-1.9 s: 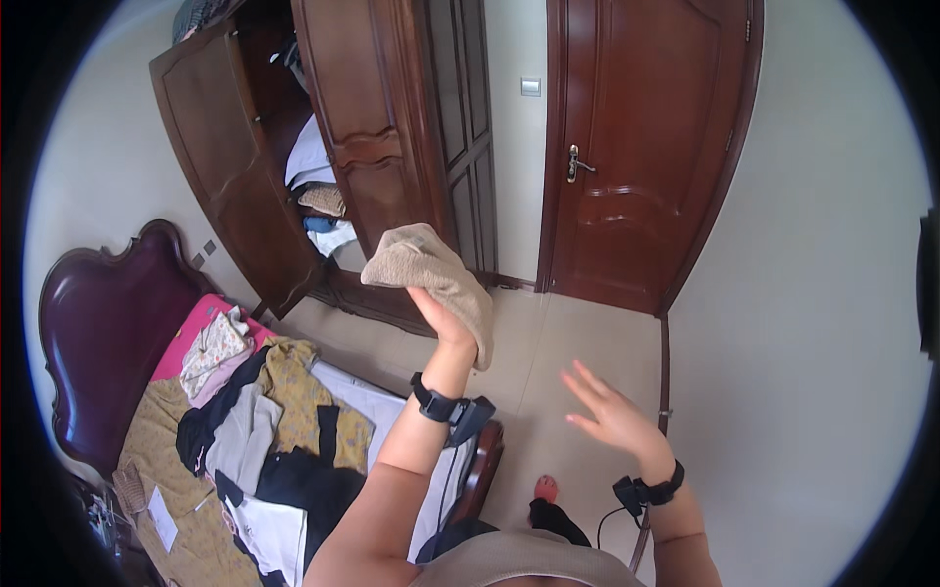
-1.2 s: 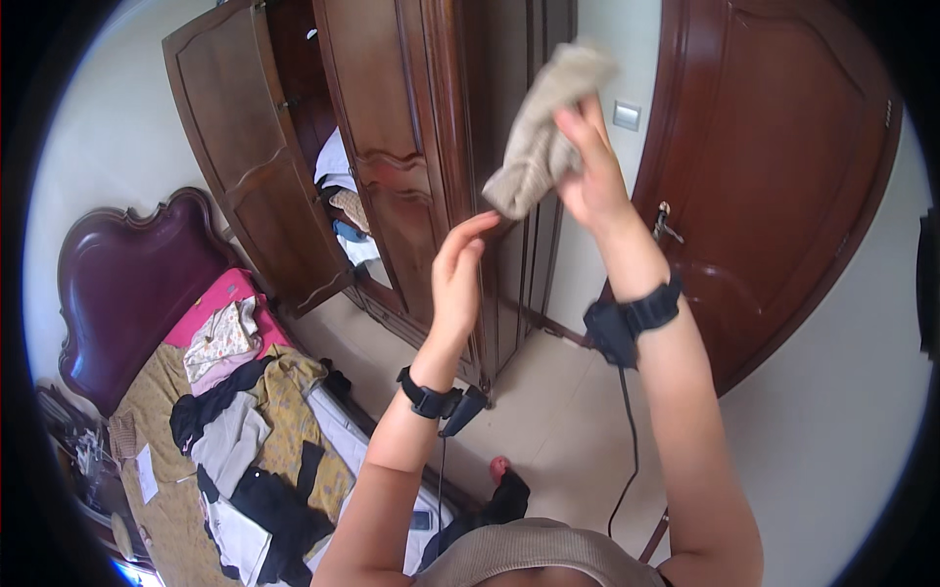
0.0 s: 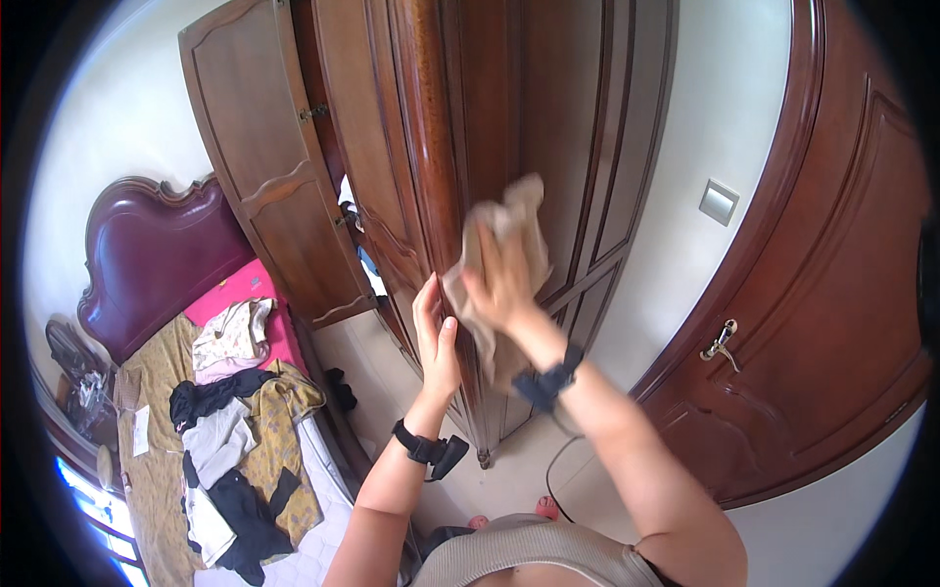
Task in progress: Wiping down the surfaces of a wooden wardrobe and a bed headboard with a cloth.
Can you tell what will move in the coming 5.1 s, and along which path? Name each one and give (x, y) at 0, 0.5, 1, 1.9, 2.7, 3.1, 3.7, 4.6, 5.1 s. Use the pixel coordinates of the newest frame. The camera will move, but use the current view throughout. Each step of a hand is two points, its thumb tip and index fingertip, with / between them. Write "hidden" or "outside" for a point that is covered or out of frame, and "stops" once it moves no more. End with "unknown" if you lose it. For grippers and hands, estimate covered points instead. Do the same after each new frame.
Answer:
beige cleaning cloth: (499, 271) (524, 200) (512, 362) (553, 171) (559, 183) (590, 138) (590, 285) (583, 234) (557, 318)
left hand: (455, 318)/(429, 279) (469, 313)/(438, 280) (462, 310)/(429, 288) (445, 321)/(430, 300) (456, 317)/(465, 289) (516, 257)/(517, 223) (510, 260)/(500, 230) (516, 292)/(512, 266) (532, 335)/(534, 301)
right hand: (460, 275)/(479, 224) (494, 154)/(508, 111) (492, 389)/(500, 359) (544, 122)/(567, 88) (543, 138)/(567, 99) (593, 81)/(614, 55) (582, 267)/(604, 253) (539, 244)/(549, 213) (534, 341)/(530, 317)

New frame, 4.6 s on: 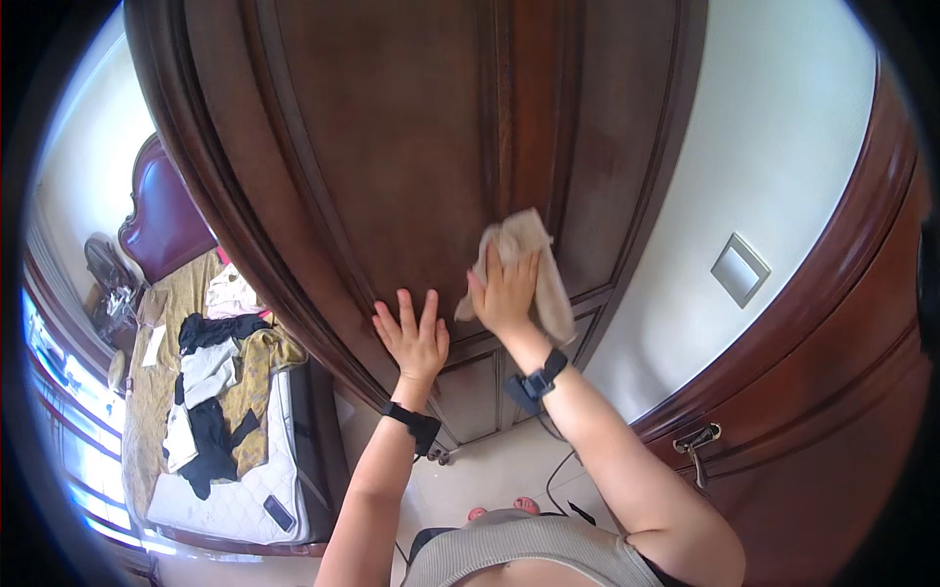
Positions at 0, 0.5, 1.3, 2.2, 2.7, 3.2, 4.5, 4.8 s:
beige cleaning cloth: (526, 271) (508, 351) (417, 368) (502, 365) (464, 386) (603, 279) (677, 276) (701, 232)
left hand: (437, 319)/(431, 292) (467, 364)/(471, 330) (421, 382)/(384, 354) (414, 395)/(407, 362) (402, 403)/(404, 372) (411, 395)/(405, 362) (679, 293)/(683, 268) (718, 263)/(723, 237)
right hand: (465, 273)/(486, 238) (475, 369)/(478, 342) (394, 394)/(375, 369) (496, 373)/(510, 350) (506, 345)/(478, 338) (654, 261)/(639, 242) (675, 364)/(694, 337) (716, 292)/(745, 247)

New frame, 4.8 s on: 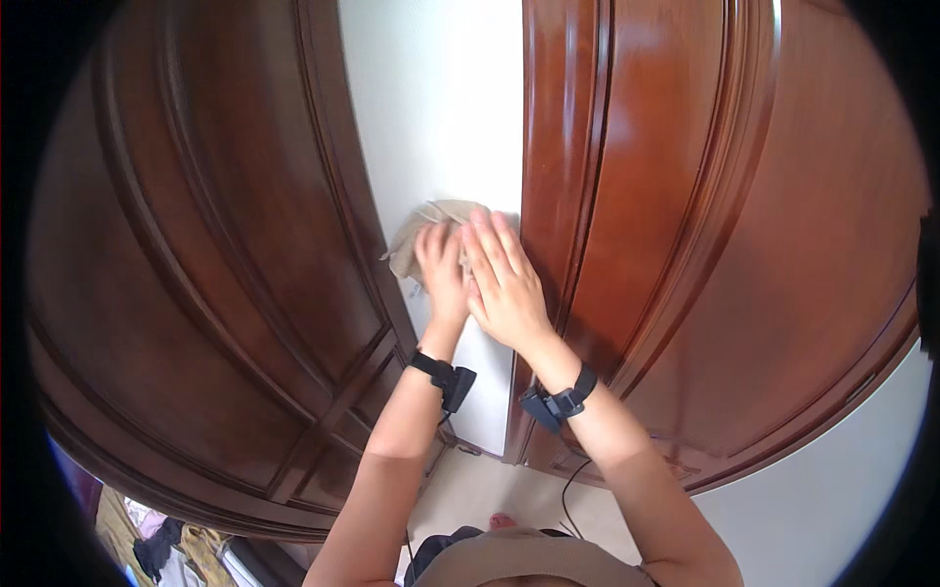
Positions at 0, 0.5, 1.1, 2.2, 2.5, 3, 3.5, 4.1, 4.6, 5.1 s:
beige cleaning cloth: (438, 238) (446, 237) (458, 255) (379, 427) (350, 494) (327, 537) (248, 510) (328, 534) (336, 524) (362, 519)
left hand: (470, 254)/(462, 228) (481, 260)/(470, 227) (483, 282)/(474, 241) (354, 469)/(367, 458) (359, 514)/(367, 508) (303, 554)/(300, 534) (253, 501)/(229, 491) (330, 514)/(310, 518) (344, 512)/(329, 517) (371, 504)/(357, 498)
right hand: (473, 286)/(472, 232) (430, 264)/(444, 220) (448, 295)/(472, 245) (392, 388)/(402, 385) (357, 461)/(348, 475) (352, 493)/(352, 509) (327, 426)/(301, 403) (353, 440)/(338, 432) (364, 436)/(354, 422) (367, 439)/(359, 424)

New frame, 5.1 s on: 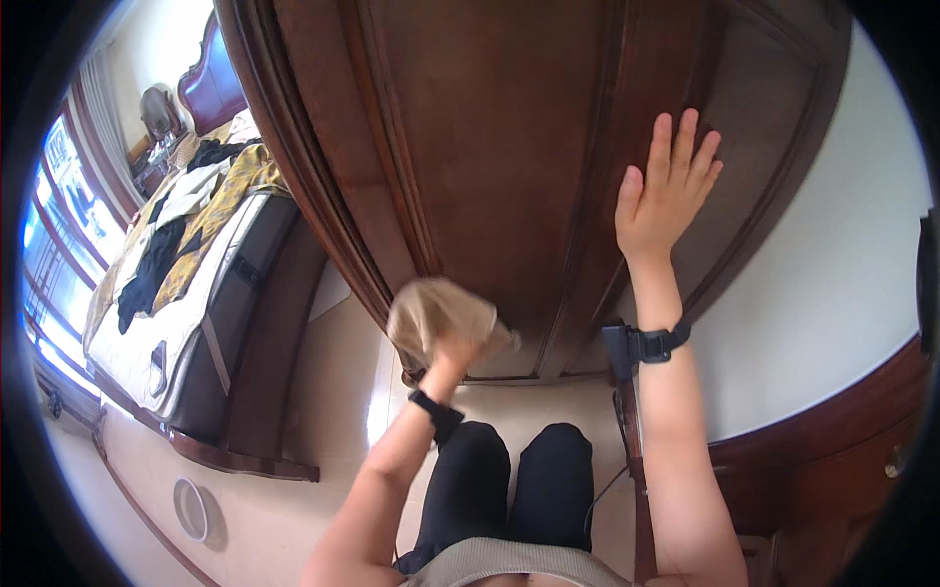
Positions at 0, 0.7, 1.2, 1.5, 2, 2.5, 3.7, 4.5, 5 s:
beige cleaning cloth: (441, 318) (527, 317) (548, 261) (573, 174) (595, 257) (573, 351) (608, 368) (787, 224) (673, 348)
left hand: (473, 319)/(470, 293) (539, 329)/(542, 301) (535, 283)/(548, 267) (478, 235)/(490, 200) (469, 243)/(455, 197) (472, 245)/(460, 201) (481, 244)/(467, 200) (462, 246)/(446, 201) (491, 247)/(473, 201)
right hand: (636, 162)/(660, 112) (611, 231)/(639, 190) (514, 296)/(551, 248) (521, 178)/(539, 96) (583, 245)/(636, 216) (567, 336)/(606, 323) (666, 344)/(660, 347) (790, 173)/(783, 151) (670, 331)/(692, 329)

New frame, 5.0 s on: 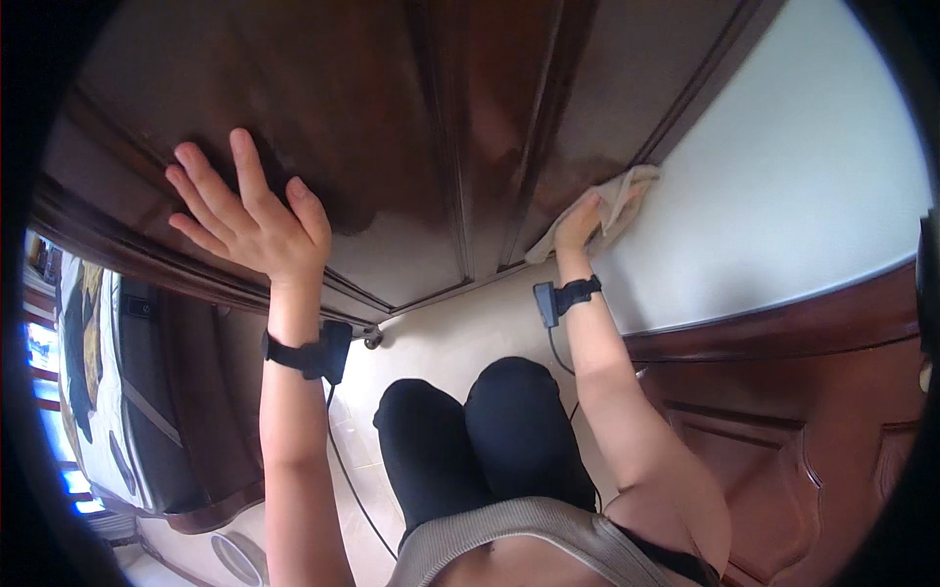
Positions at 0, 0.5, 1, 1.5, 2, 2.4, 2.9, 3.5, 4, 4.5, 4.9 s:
beige cleaning cloth: (605, 213) (441, 303) (423, 306) (444, 271) (309, 365) (258, 270) (336, 339) (253, 294) (222, 275) (201, 271) (329, 126)
left hand: (291, 175)/(240, 123) (292, 187)/(228, 133) (279, 192)/(224, 138) (414, 258)/(377, 184) (295, 328)/(248, 342) (268, 229)/(232, 221) (334, 313)/(315, 295) (253, 258)/(217, 227) (257, 242)/(208, 214) (176, 230)/(125, 241) (423, 59)/outside
right hand: (596, 195)/(621, 185) (478, 280)/(462, 274) (433, 298)/(433, 288) (490, 176)/(424, 199) (207, 256)/(149, 239) (203, 238)/(149, 204) (184, 268)/(136, 203) (200, 252)/(152, 188) (208, 243)/(161, 210) (270, 143)/(271, 30) (442, 188)/(460, 95)

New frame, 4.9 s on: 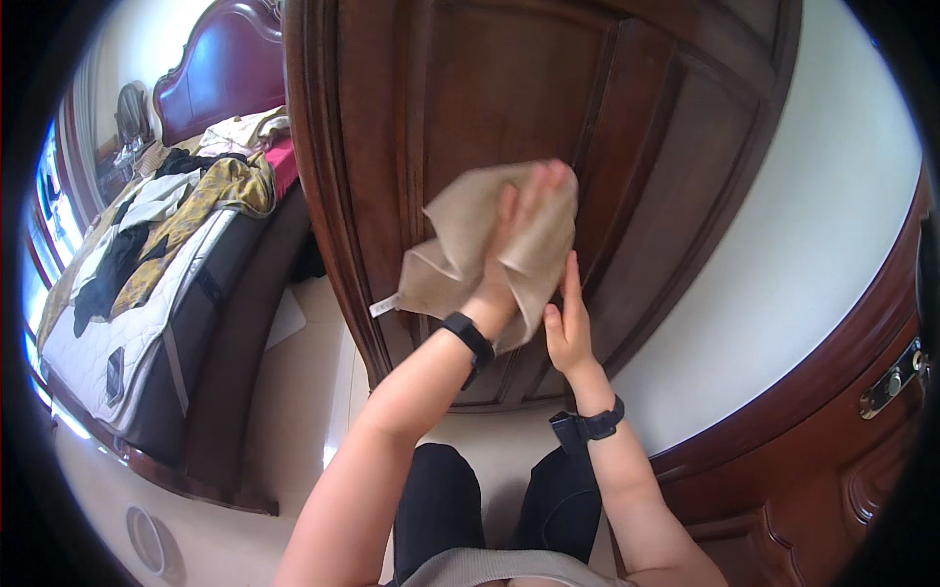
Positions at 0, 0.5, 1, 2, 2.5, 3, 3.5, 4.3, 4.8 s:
beige cleaning cloth: (496, 247) (559, 375) (585, 143) (582, 336) (692, 235) (634, 345) (559, 262) (545, 346) (514, 251)
left hand: (554, 230)/(560, 177) (548, 343)/(557, 314) (480, 207)/(487, 162) (476, 219)/(479, 176) (481, 224)/(478, 183) (489, 272)/(483, 231) (503, 294)/(482, 237) (526, 386)/(506, 346) (438, 249)/(450, 250)
right hand: (546, 304)/(568, 256) (561, 343)/(565, 315) (539, 135)/(568, 85) (543, 335)/(573, 315) (651, 228)/(677, 215) (596, 340)/(617, 332) (493, 273)/(521, 229) (511, 356)/(499, 333) (474, 280)/(471, 246)

